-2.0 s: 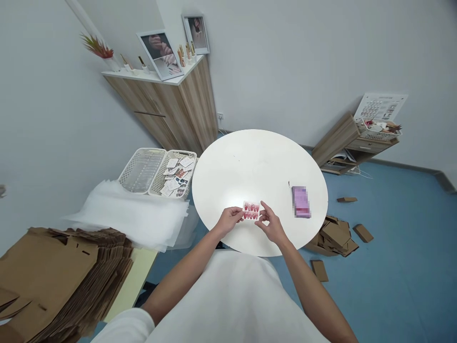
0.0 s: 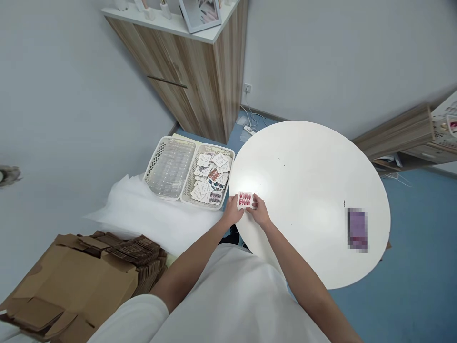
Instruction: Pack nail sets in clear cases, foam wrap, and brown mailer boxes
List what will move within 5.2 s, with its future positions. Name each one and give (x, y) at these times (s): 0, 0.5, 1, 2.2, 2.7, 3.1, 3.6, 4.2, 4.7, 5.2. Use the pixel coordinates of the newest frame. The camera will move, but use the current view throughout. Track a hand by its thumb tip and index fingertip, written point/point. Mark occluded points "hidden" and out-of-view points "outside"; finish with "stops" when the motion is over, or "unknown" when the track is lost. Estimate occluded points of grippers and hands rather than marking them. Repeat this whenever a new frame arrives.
clear plastic hinged case: hidden hidden hidden hidden hidden (175, 188) (175, 185) (171, 186) (184, 201) (249, 243)
left hand: (243, 210)/(238, 195) (243, 208)/(238, 192) (243, 210)/(239, 193) (186, 231)/(183, 220) (165, 192)/(159, 182) (171, 186)/(166, 176) (169, 186)/(165, 177) (165, 184)/(166, 179) (177, 205)/(177, 194) (239, 233)/(241, 223)
right hand: (247, 208)/(253, 195) (246, 206)/(253, 193) (247, 208)/(253, 194) (201, 216)/(203, 206) (167, 193)/(169, 178) (173, 183)/(180, 173) unknown

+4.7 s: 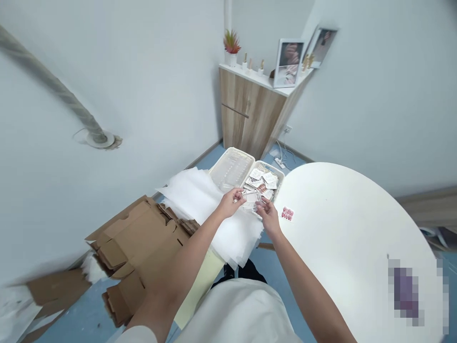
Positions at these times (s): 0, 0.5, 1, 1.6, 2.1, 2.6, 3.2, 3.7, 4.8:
clear plastic hinged case: (251, 199) (303, 253) (366, 284) (386, 289) (385, 291) (385, 294) (390, 295) (389, 295) (364, 275)
left hand: (245, 200)/(245, 192) (298, 240)/(296, 235) (364, 276)/(360, 264) (388, 296)/(376, 287) (392, 316)/(378, 273) (384, 312)/(383, 276) (391, 317)/(383, 276) (397, 317)/(381, 277) (359, 296)/(353, 280)
right hand: (258, 206)/(261, 199) (317, 268)/(314, 261) (390, 305)/(382, 294) (408, 297)/(396, 284) (410, 301)/(393, 282) (398, 323)/(395, 296) (401, 321)/(400, 299) (395, 314)/(397, 295) (387, 278)/(369, 272)

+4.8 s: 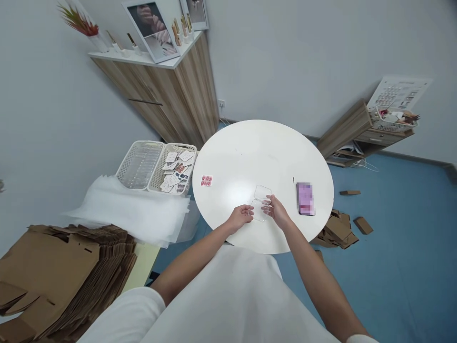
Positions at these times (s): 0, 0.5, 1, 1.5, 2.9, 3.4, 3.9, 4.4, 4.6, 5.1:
card of pink press-on nails: (206, 181) (206, 181) (206, 181) (206, 181) (209, 183) (214, 185) (246, 211) (257, 212) stops
left hand: (255, 219)/(254, 210) (253, 219)/(249, 208) (251, 224)/(252, 211) (247, 225)/(248, 211) (202, 188)/(207, 178) (209, 190)/(211, 178) (239, 217)/(243, 203) (252, 220)/(253, 206) stops
right hand: (272, 196)/(266, 198) (263, 220)/(264, 211) unknown

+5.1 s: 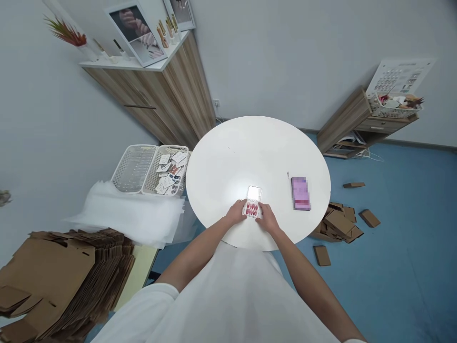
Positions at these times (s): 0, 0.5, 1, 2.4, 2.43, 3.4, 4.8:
card of pink press-on nails: (252, 210) (252, 211) (259, 212) (258, 212) (257, 212) (201, 186) (198, 176)
clear plastic hinged case: (253, 203) (252, 205) (260, 206) (257, 211) (257, 211) (201, 185) (198, 176)
left hand: (247, 217)/(248, 203) (246, 211)/(246, 204) (251, 211)/(251, 204) (250, 214)/(249, 212) (250, 214)/(248, 211) (199, 193)/(198, 187) (180, 206)/(172, 195)
right hand: (258, 219)/(258, 204) (260, 214)/(260, 203) (269, 201)/(264, 199) (262, 216)/(264, 206) (261, 215)/(263, 206) (205, 192)/(210, 186) (174, 192)/(178, 179)

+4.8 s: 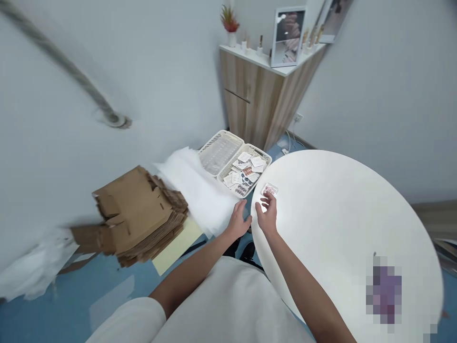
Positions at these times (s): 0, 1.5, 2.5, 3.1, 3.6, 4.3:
white foam wrap sheet: hidden (207, 188) (246, 207) (288, 231) (291, 224) (294, 231)
left hand: (249, 217)/(246, 201) (209, 209)/(209, 196) (252, 253)/(258, 228) (293, 265)/(292, 243) (289, 266)/(299, 245) (284, 245)/(289, 227)
right hand: (258, 205)/(265, 193) (210, 195)/(210, 195) (287, 226)/(287, 222) (313, 288)/(311, 290) (305, 282)/(303, 265) (307, 266)/(312, 257)

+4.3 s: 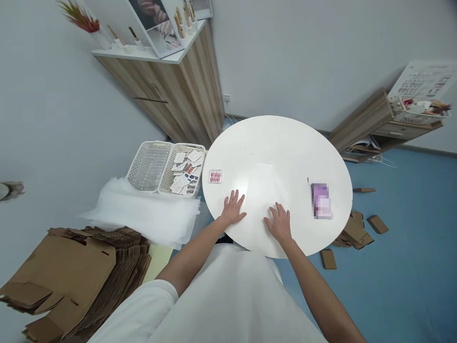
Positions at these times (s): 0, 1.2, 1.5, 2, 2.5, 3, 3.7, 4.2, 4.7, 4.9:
card of pink press-on nails: (216, 176) (231, 185) (259, 205) (264, 223) (261, 223) (261, 225) (261, 226) hidden hidden hidden
clear plastic hinged case: (216, 176) (231, 184) (259, 204) (264, 222) (261, 222) (262, 224) (261, 226) hidden hidden hidden
left hand: (244, 213)/(243, 196) (226, 195)/(224, 184) (249, 216)/(250, 205) (255, 234)/(256, 223) (253, 238)/(256, 222) (252, 238)/(259, 220) (253, 232)/(262, 226) (255, 226)/(258, 224) (246, 216)/(248, 203) (255, 230)/(264, 218)
right hand: (266, 218)/(267, 209) (239, 197)/(238, 187) (268, 217)/(266, 209) (274, 237)/(269, 228) (266, 239)/(263, 223) (266, 237)/(264, 224) (266, 242)/(264, 226) (273, 232)/(270, 227) (271, 218)/(269, 219) (269, 217)/(268, 217)

